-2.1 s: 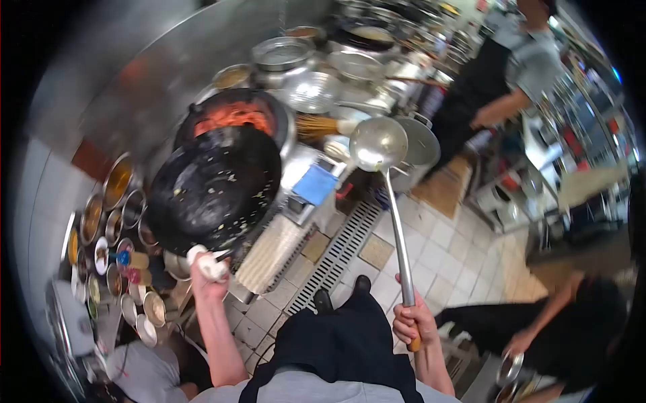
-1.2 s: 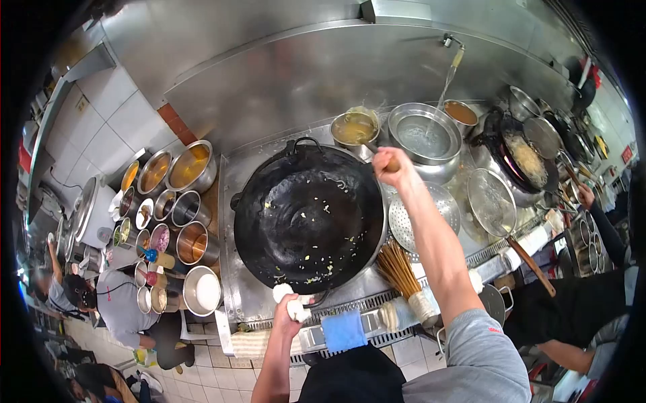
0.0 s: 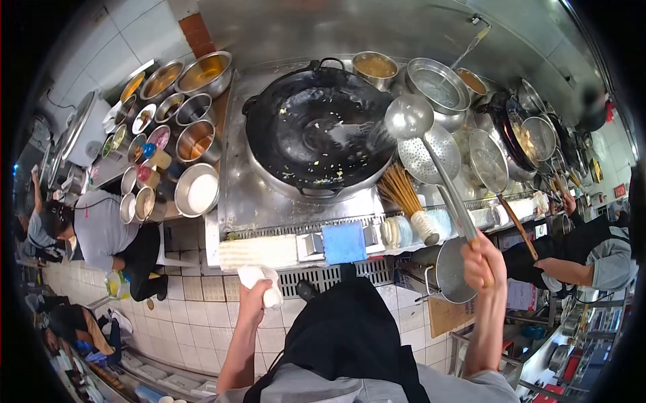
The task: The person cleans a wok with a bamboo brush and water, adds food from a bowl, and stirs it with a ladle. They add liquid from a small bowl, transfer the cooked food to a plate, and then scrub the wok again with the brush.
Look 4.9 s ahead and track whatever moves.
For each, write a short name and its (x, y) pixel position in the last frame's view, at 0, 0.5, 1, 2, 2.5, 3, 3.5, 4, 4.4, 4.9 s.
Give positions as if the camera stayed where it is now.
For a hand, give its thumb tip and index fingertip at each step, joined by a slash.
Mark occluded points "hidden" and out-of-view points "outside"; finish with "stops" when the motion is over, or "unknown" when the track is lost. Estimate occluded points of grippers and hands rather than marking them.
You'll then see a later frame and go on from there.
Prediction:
long steel ladle with wooden grip: (436, 166) (438, 130) (453, 112) (340, 159) (339, 154) (439, 174) (440, 195) stops
white cloth: (261, 283) (271, 313) (289, 336) (282, 290) (281, 312) (282, 303) (313, 296) (269, 324) (259, 337) (252, 322)
bamboo wok brush: (408, 204) (408, 204) (408, 204) (408, 204) (408, 204) (408, 204) (406, 200) (379, 152) (301, 139) (309, 148)
left hand: (268, 283)/(266, 271) (279, 311)/(275, 304) (291, 330)/(288, 326) (282, 289)/(283, 276) (276, 309)/(281, 299) (277, 295)/(281, 288) (310, 289)/(314, 283) (264, 317)/(270, 309) (253, 331)/(260, 325) (248, 318)/(252, 311)
right hand: (479, 240)/(467, 228) (467, 194)/(463, 175) (466, 131)/(470, 139) (360, 224)/(357, 201) (383, 225)/(378, 198) (452, 255)/(462, 232) (425, 231)/(435, 215) (412, 176)/(408, 156) (313, 158)/(312, 138) (329, 164)/(325, 144)

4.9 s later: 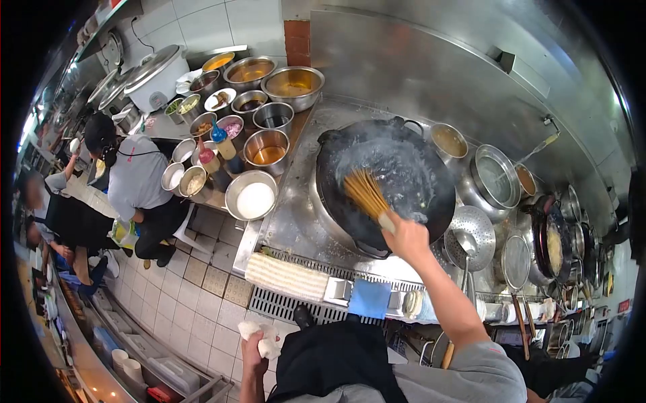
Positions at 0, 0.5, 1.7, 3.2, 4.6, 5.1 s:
black wok: (385, 186) (385, 186) (382, 199) (358, 198) (385, 188) (384, 187)
white cloth: (260, 339) (261, 334) (365, 262) (295, 265) (350, 247) (364, 288)
bamboo wok brush: (371, 201) (374, 201) (459, 245) (449, 269) (398, 171) (420, 160)
left hand: (260, 334)/(264, 328) (269, 333)/(270, 324) (378, 255)/(379, 257) (319, 271)/(316, 257) (364, 241)/(362, 240) (379, 291)/(369, 272)
right hand: (390, 229)/(394, 210) (393, 228)/(397, 213) (470, 287)/(468, 275) (460, 301)/(467, 283) (410, 198)/(415, 182) (423, 192)/(431, 178)

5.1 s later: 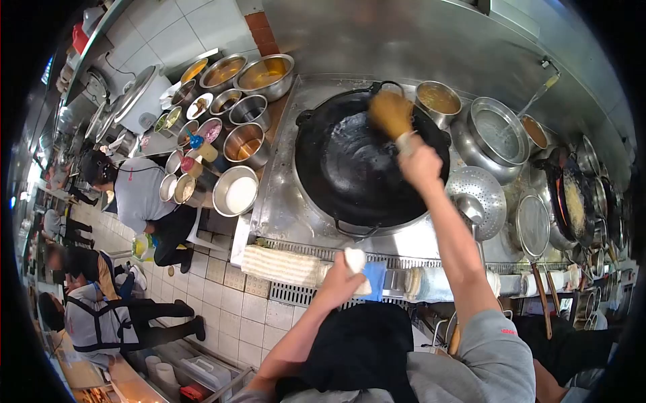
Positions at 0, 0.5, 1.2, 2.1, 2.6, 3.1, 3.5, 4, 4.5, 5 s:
long steel ladle with wooden grip: (473, 231) (473, 231) (473, 231) hidden hidden hidden (461, 298) (409, 255) (366, 235) (337, 237)
white cloth: (355, 270) (369, 271) (364, 278) stops
bamboo wok brush: (397, 123) (403, 133) (379, 203) (431, 257) stops
small steel bowl: hidden hidden hidden outside outside outside outside (323, 250) (288, 183) (251, 151)
fried meat pieces: hidden hidden hidden outside outside outside (205, 363) (319, 195) (323, 167) (349, 182)
left hand: (361, 274)/(350, 254) (372, 290)/(367, 264) (382, 244)/(378, 239) (283, 350)/(274, 342) unknown
right hand: (403, 158)/(410, 141) (415, 165)/(421, 146) (424, 211)/(419, 192) (434, 287)/(446, 275) unknown

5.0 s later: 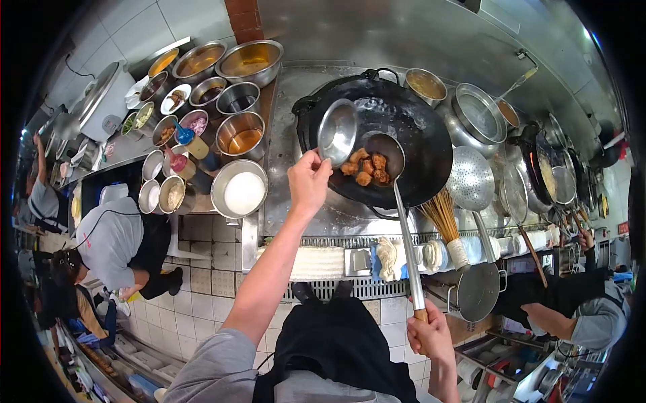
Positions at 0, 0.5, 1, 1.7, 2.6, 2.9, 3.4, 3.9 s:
long steel ladle with wooden grip: (403, 220) (437, 213) (305, 127) (267, 87) (111, 105) (114, 111) (111, 110) (126, 86)
small steel bowl: (337, 133) (286, 207) (129, 244) (76, 196) (69, 218) (79, 237) (81, 234) (84, 236)
fried meat pieces: (365, 167) (379, 149) stops
left hand: (329, 158)/(323, 169) (246, 228)/(245, 237) (170, 272)/(169, 271) (126, 242)/(124, 246) (123, 258)/(123, 262) (127, 277)/(127, 280) (130, 274)/(130, 279) (134, 278)/(133, 282)
right hand: (411, 320)/(410, 301) (432, 318)/(442, 296) (327, 213)/(327, 199) (288, 147)/(274, 131) (132, 113)/(136, 110) (134, 119)/(136, 118) (129, 104)/(129, 108) (160, 82)/(148, 88)

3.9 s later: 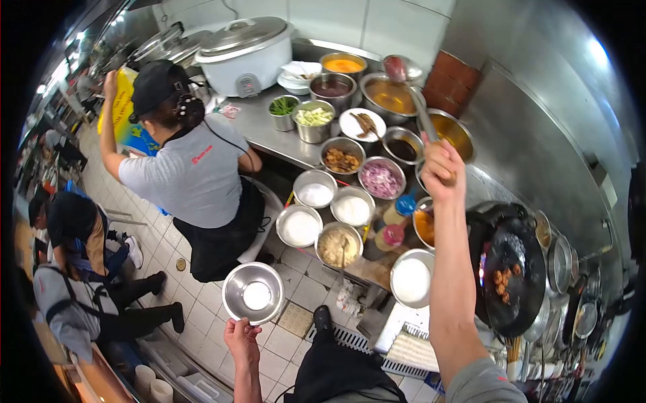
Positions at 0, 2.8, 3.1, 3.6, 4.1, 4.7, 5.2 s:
long steel ladle with wooden grip: (419, 109) hidden (569, 300) (564, 321) (458, 340) (442, 341) (443, 342)

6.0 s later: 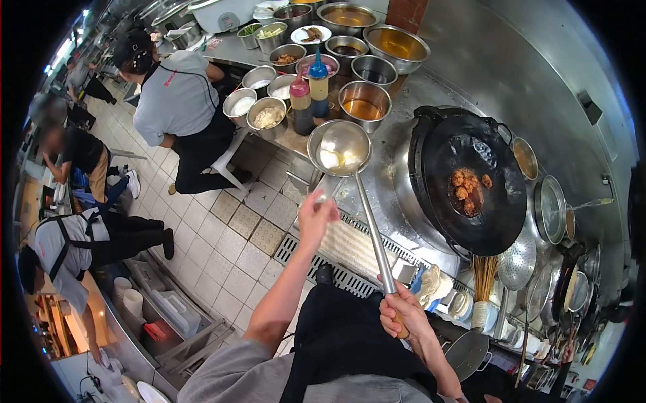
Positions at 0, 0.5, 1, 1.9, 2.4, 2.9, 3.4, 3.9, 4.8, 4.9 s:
black wok: (471, 184) (471, 184) (471, 184) (471, 184) (471, 184) (473, 184) (472, 222) (467, 224) (464, 236) (470, 228)
long steel ladle with wooden grip: (367, 215) (459, 235) (503, 252) (509, 261) (512, 259) (510, 271) (512, 274) (520, 275) (523, 286) (524, 285)
white cloth: (435, 285) (435, 285) (436, 278) (407, 298) (428, 273) (442, 240) (446, 279) (428, 298) (425, 309) (448, 286)
fried meat pieces: (467, 187) (467, 187) (469, 189) (466, 185) (463, 185) (475, 187) (455, 202) (474, 174) (465, 190) (456, 205)
left hand: (330, 202)/(324, 191) (419, 313)/(431, 295) (436, 308)/(448, 283) (423, 303)/(420, 292) (444, 266)/(444, 272) (456, 238)/(456, 241) (465, 273)/(466, 279) (449, 291)/(450, 293) (444, 303)/(447, 303) (463, 285)/(466, 290)
right hand: (388, 295)/(380, 278) (457, 322)/(449, 306) (479, 309)/(485, 295) (487, 315)/(493, 298) (487, 314)/(494, 296) (483, 337)/(492, 317) (472, 355)/(487, 333) (474, 357)/(489, 335) stops

